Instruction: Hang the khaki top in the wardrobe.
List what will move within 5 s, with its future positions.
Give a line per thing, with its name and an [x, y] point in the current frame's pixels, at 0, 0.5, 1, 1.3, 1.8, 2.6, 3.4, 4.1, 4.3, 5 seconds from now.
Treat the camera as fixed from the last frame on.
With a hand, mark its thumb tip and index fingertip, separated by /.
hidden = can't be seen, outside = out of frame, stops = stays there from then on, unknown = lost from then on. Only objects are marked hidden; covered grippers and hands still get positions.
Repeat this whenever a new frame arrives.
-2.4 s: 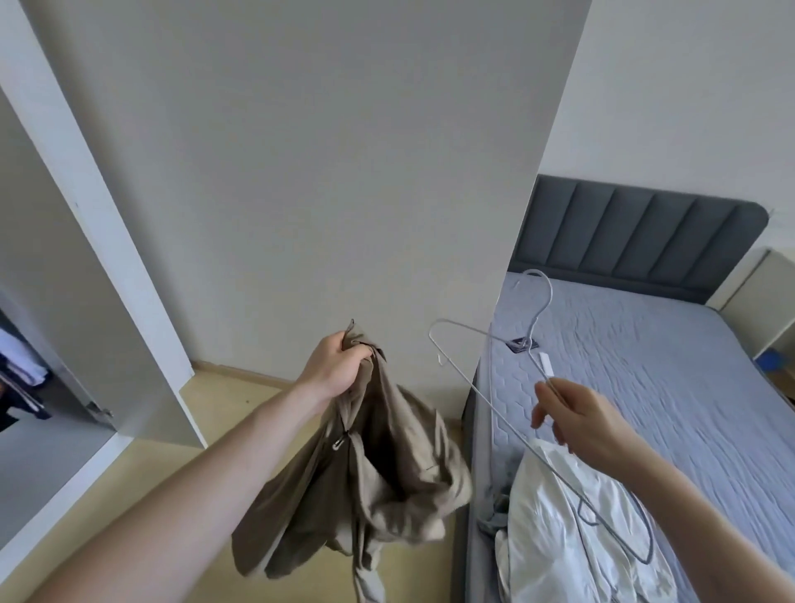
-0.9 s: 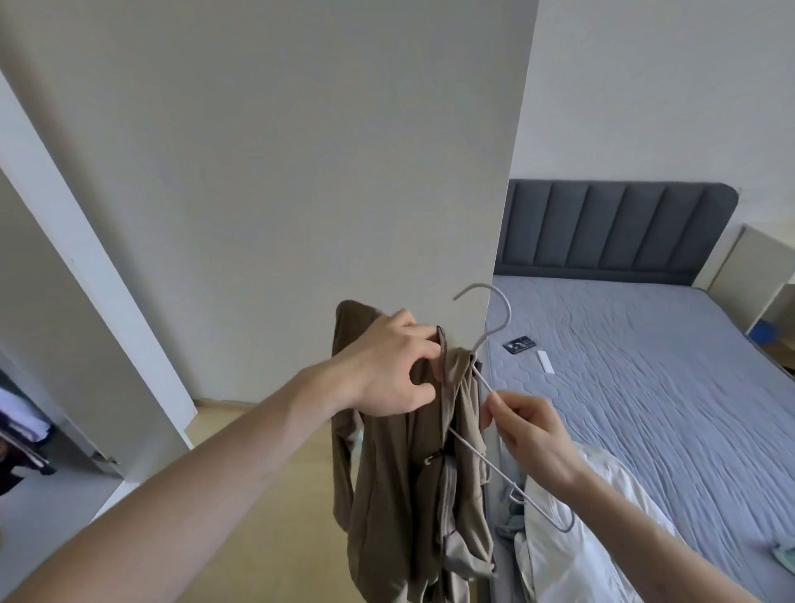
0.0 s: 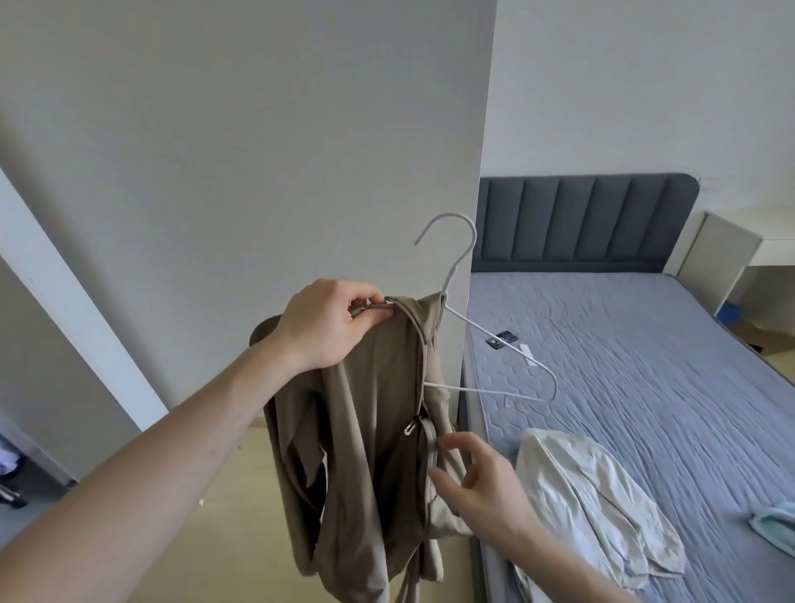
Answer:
khaki zip top: [366, 441] [355, 442] [382, 464] [392, 461] [401, 463] [400, 450] [408, 463] [390, 434] [386, 429] [470, 452]
white wire hanger: [447, 336] [397, 318] [387, 347] [386, 348] [378, 355] [346, 334] [407, 361] [404, 325] [403, 316] [497, 355]
left hand: [390, 305]/[379, 309] [336, 304]/[336, 312] [329, 344]/[319, 354] [332, 353]/[335, 366] [331, 370]/[337, 388] [313, 358]/[313, 391] [369, 372]/[350, 401] [369, 352]/[340, 381] [368, 346]/[345, 377] [469, 378]/[442, 406]
right hand: [430, 474]/[437, 450] [490, 477]/[500, 492] [561, 409]/[538, 400] [564, 384]/[549, 366] [560, 364]/[544, 348] [553, 353]/[535, 330] [479, 340]/[443, 325] [483, 405]/[495, 378] [453, 453]/[457, 450] [504, 458]/[507, 471]

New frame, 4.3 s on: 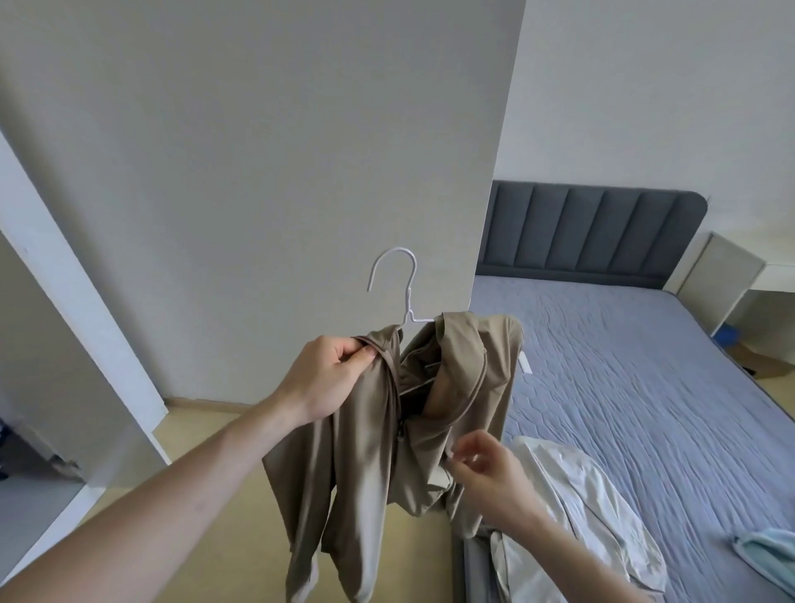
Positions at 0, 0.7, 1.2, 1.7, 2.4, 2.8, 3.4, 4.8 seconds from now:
khaki zip top: [385, 435] [468, 463] [644, 509] [700, 514] [587, 508] [557, 517] [563, 510] [618, 460]
white wire hanger: [410, 318] [503, 365] [699, 430] [706, 464] [528, 452] [509, 455] [509, 455] [596, 429]
left hand: [372, 347]/[347, 378] [474, 388]/[444, 415] [668, 444]/[644, 470] [694, 472]/[666, 502] [518, 462]/[519, 474] [494, 475]/[488, 472] [537, 488]/[534, 488] [572, 431]/[561, 452]
right hand: [451, 462]/[455, 460] [502, 471]/[504, 484] [743, 507]/[741, 511] [748, 509]/[746, 514] [560, 491]/[562, 486] [550, 519]/[553, 505] [551, 519]/[553, 520] [649, 441]/[647, 418]

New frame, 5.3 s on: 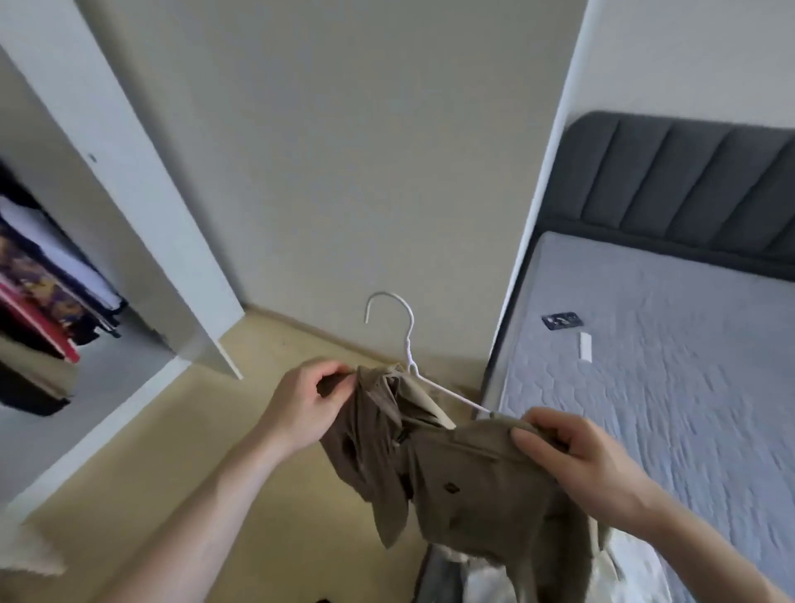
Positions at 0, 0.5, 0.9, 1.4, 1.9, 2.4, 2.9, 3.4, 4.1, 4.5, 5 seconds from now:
khaki zip top: [466, 479] [196, 421] [47, 402] outside outside outside outside outside outside outside outside
white wire hanger: [416, 375] [109, 316] outside outside outside outside outside outside outside outside outside
left hand: [354, 379]/[360, 384] [55, 408]/[69, 409] outside outside outside outside outside outside outside outside outside
right hand: [511, 430]/[531, 450] [177, 361]/[194, 383] outside outside outside outside outside outside outside outside outside

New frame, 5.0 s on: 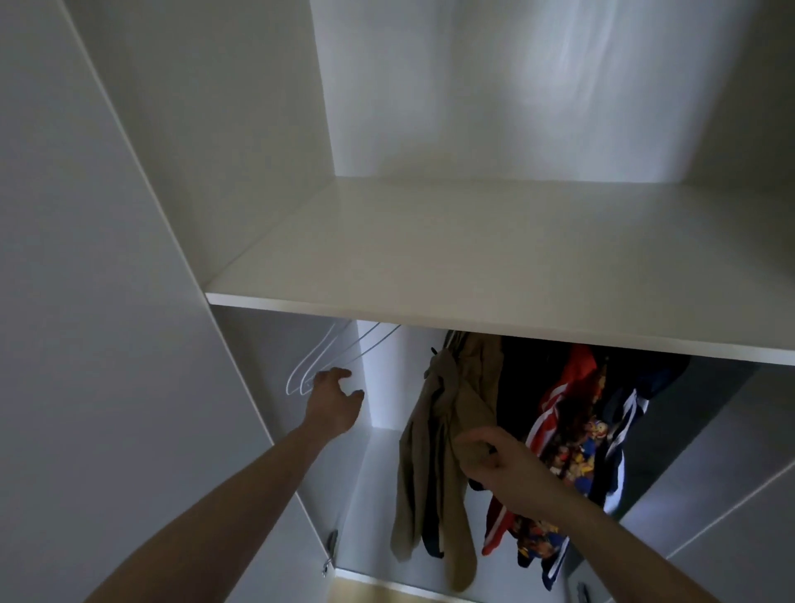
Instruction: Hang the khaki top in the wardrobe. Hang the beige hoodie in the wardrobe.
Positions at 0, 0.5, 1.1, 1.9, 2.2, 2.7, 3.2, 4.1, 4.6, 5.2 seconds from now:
white wire hanger: [342, 352] [352, 349] [387, 368] [382, 568] outside outside hidden hidden hidden hidden
left hand: [358, 390]/[350, 374] [330, 372]/[319, 350] [369, 379]/[374, 384] outside outside outside unknown
right hand: [463, 463]/[457, 440] [442, 432]/[435, 408] [473, 444]/[470, 427] outside/[480, 591] outside outside unknown

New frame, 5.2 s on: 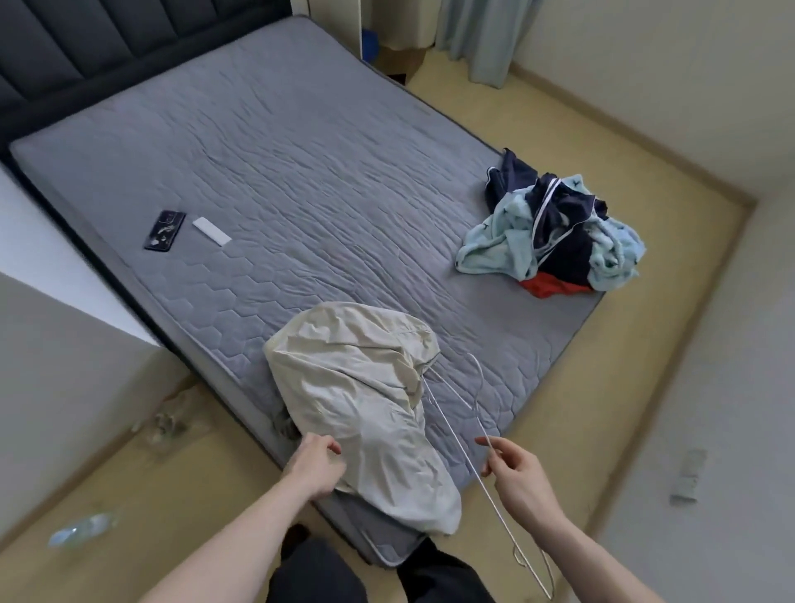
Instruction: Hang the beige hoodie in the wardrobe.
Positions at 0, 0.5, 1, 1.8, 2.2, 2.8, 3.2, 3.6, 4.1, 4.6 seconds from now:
white wire hanger: [484, 454] [458, 418] [467, 428] [442, 411] [300, 573] outside hidden outside outside outside
beige hoodie with black letters: [366, 398] [363, 400] [368, 395] [407, 528] outside outside outside outside outside outside
left hand: [345, 459]/[340, 454] [365, 458]/[363, 447] [366, 434]/[362, 431] outside outside outside outside outside outside unknown
right hand: [491, 450]/[474, 442] [462, 420]/[451, 415] [478, 442]/[467, 437] [449, 496]/[441, 427] [373, 602]/[389, 590] outside outside outside outside outside

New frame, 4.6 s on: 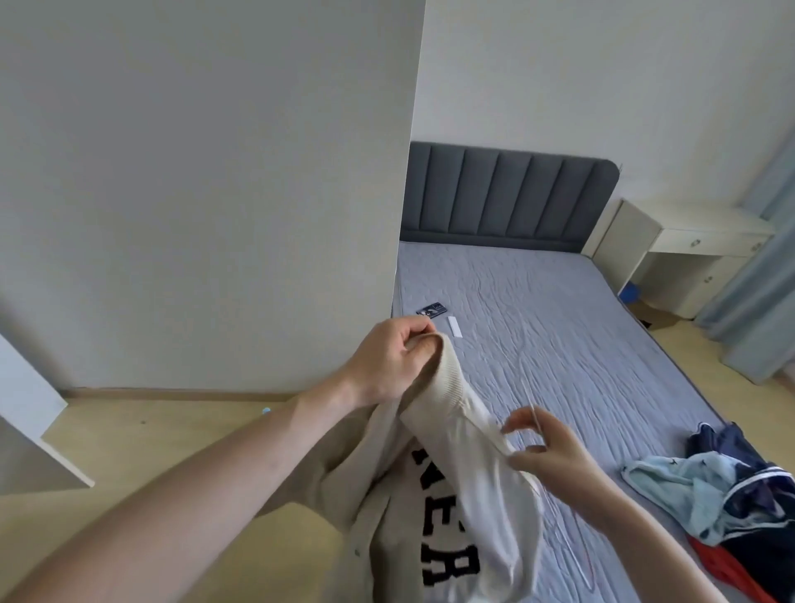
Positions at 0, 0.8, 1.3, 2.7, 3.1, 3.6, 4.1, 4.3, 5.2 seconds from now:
white wire hanger: [540, 435] [423, 367] [505, 376] [449, 396] [427, 403] [415, 385] [440, 348] [451, 342] [418, 302]
beige hoodie with black letters: [429, 485] [386, 507] [392, 492] [271, 445] [270, 446] [313, 463] [373, 421] [368, 417] [342, 415]
left hand: [435, 338]/[436, 353] [356, 517]/[345, 520] [332, 404]/[314, 420] [279, 312]/[260, 316] [266, 298]/[243, 302] [388, 355]/[342, 365] [376, 315]/[358, 304] [378, 293]/[347, 301] [324, 258]/[271, 273]
right hand: [509, 465]/[505, 432] [417, 422]/[431, 408] [490, 426]/[515, 430] [479, 395]/[458, 411] [457, 397]/[437, 414] [428, 375]/[439, 415] [446, 367]/[443, 406] [464, 365]/[457, 365] [487, 394]/[480, 406]

